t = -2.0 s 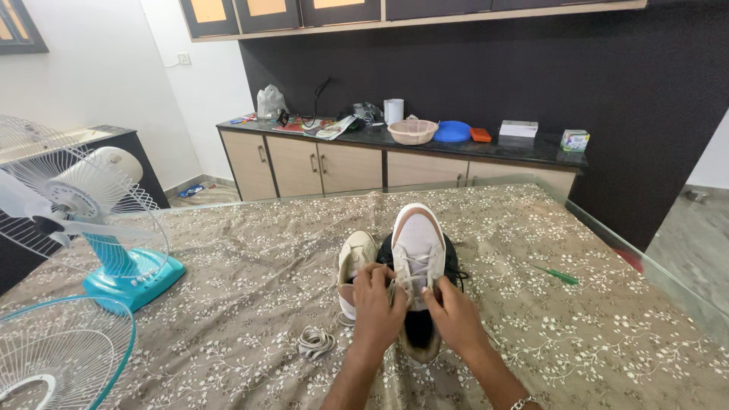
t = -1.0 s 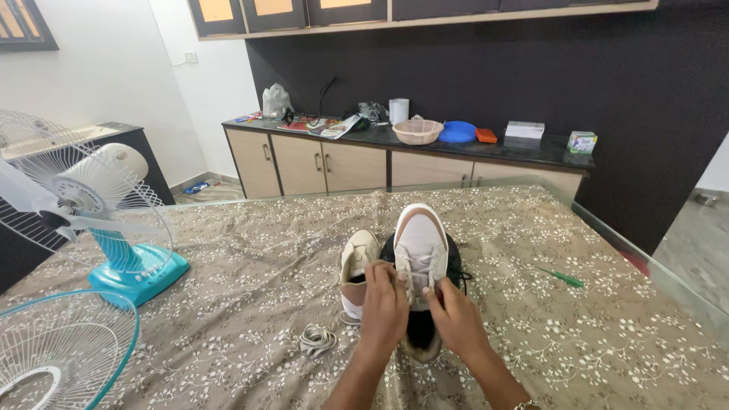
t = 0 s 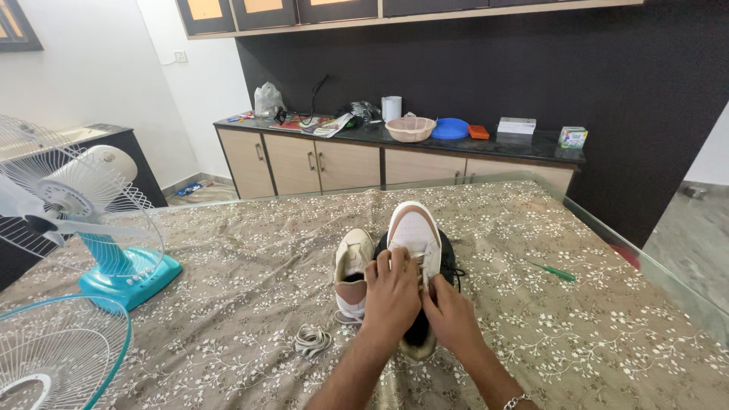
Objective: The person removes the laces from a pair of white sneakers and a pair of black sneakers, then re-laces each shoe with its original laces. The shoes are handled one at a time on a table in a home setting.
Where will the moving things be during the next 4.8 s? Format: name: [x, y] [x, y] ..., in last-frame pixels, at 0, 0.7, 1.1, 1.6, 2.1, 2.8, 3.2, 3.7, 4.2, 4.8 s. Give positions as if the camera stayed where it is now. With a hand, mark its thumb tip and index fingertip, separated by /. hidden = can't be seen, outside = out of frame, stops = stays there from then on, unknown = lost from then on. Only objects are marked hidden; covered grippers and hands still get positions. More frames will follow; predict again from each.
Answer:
white shoelace: [415, 259] [404, 268] [415, 258] [399, 273] [415, 261] [401, 267] [398, 270] [408, 265] stops
left hand: [417, 283]/[411, 262] [398, 283]/[394, 271] [415, 278]/[414, 266] [384, 277]/[377, 281] [417, 281]/[415, 268] [390, 275]/[387, 273] [383, 302]/[376, 307] [401, 319]/[390, 323] stops
right hand: [423, 288]/[433, 290] [420, 286]/[432, 289] [424, 288]/[435, 290] [422, 287]/[432, 291] [427, 288]/[431, 289] [428, 286]/[434, 293] [420, 290]/[434, 297] [415, 281]/[415, 264] [422, 269]/[424, 263] [416, 280]/[417, 267]

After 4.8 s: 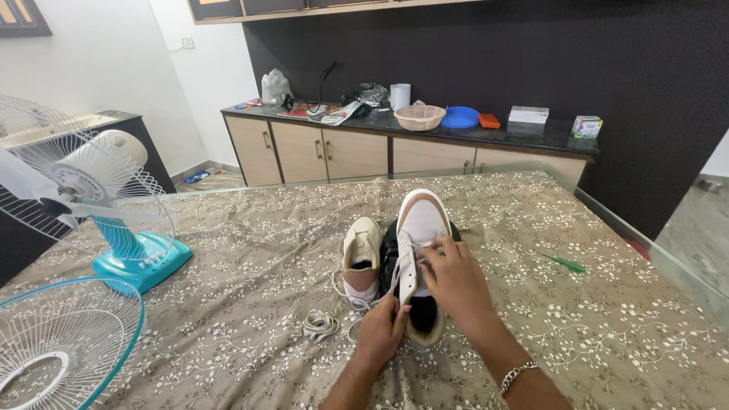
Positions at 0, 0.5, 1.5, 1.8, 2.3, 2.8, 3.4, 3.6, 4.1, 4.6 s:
right hand: [423, 267]/[424, 255] [434, 257]/[435, 256] [430, 264]/[434, 259] [439, 265]/[445, 260] [423, 269]/[427, 256] [436, 262]/[441, 248] [423, 267]/[426, 255] [434, 254]/[438, 249] [422, 272]/[425, 252] [430, 257]/[435, 253]

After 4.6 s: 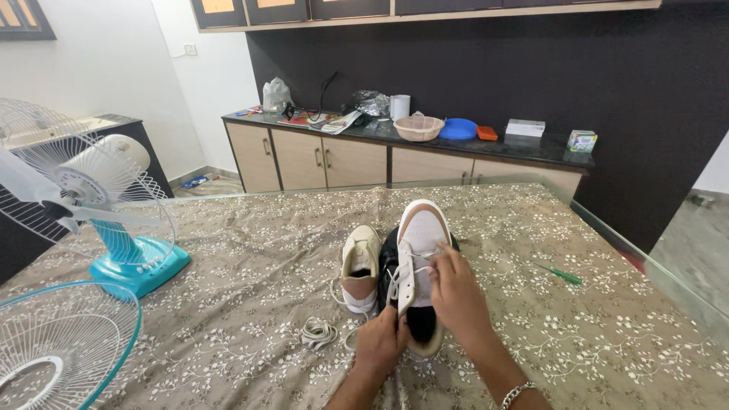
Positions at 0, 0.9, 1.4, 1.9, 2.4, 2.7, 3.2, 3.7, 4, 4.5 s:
white shoelace: [421, 263] [419, 261] [422, 260] [419, 261] [423, 261] [419, 264] [434, 260] [439, 272] [423, 256] [427, 261]
left hand: [405, 317]/[394, 321] [405, 317]/[394, 320] [404, 315]/[394, 320] [406, 317]/[395, 322] [404, 316]/[393, 320] [404, 314]/[392, 319] [403, 315]/[393, 321] [391, 295]/[385, 300] [421, 270]/[417, 259] [429, 268]/[428, 257]
right hand: [429, 266]/[434, 263] [423, 274]/[427, 267] [427, 278]/[429, 265] [422, 276]/[425, 266] [434, 274]/[435, 267] [418, 280]/[423, 268] [461, 265]/[460, 261] [467, 270]/[467, 278] [427, 286]/[444, 285] [431, 283]/[443, 285]

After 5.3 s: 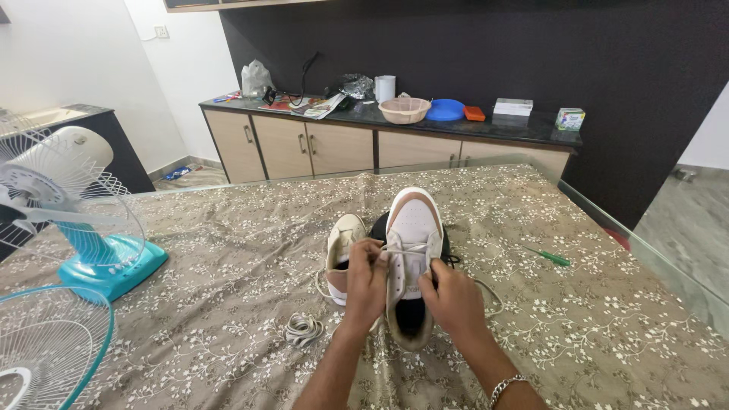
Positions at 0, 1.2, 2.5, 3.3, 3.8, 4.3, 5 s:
white shoelace: [399, 249] [410, 249] [414, 250] [411, 252] [414, 250] [396, 249] [416, 247]
left hand: [383, 252]/[382, 251] [408, 263]/[402, 245] [406, 261]/[404, 243] [411, 262]/[405, 248] [414, 254]/[404, 246] [369, 253]/[366, 253] [417, 257]/[408, 248]

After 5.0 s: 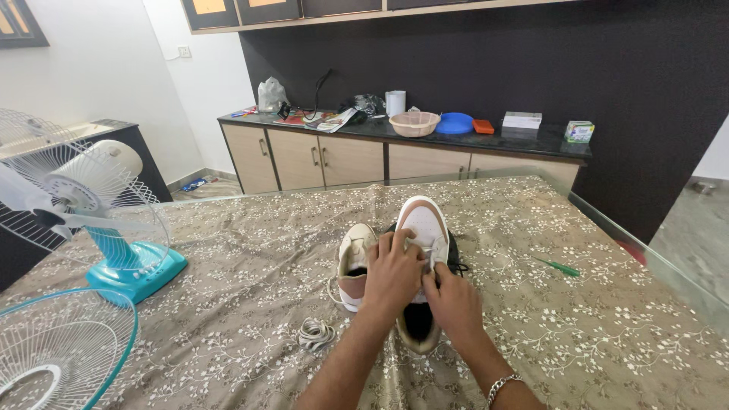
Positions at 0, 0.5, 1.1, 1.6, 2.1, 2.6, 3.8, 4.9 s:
white shoelace: [423, 255] [408, 257] [416, 260] [427, 259] [411, 258] [394, 270] [400, 270] [423, 259]
left hand: [424, 264]/[415, 256] [375, 258]/[378, 255] [416, 272]/[410, 259] [421, 265]/[419, 254] [407, 267]/[402, 255] [381, 259]/[382, 260] [411, 305]/[391, 312] [403, 317]/[394, 323]
right hand: [426, 273]/[436, 277] [424, 276]/[435, 284] [431, 276]/[434, 278] [434, 275]/[438, 278] [432, 274]/[438, 280] [433, 274]/[438, 278] [424, 275]/[437, 283] [442, 259]/[444, 260]

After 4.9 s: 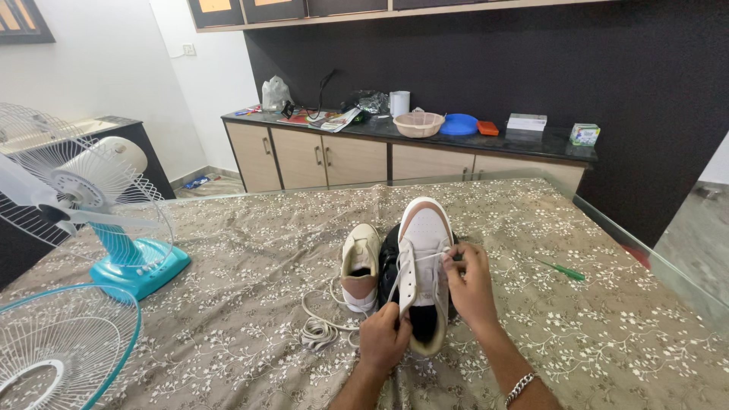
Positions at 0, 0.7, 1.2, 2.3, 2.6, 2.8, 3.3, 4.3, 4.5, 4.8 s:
white shoelace: [426, 257] [420, 258] [424, 258] [425, 258] [414, 256] [415, 259] [419, 260] [418, 255] [415, 260] [411, 256]
right hand: [444, 258]/[447, 259] [431, 265]/[436, 258] [432, 266]/[440, 249] [427, 270]/[435, 257] [421, 269]/[421, 253] [429, 268]/[432, 260] [431, 272]/[439, 253] [430, 265]/[437, 257] [418, 271]/[424, 254] [421, 266]/[426, 254]

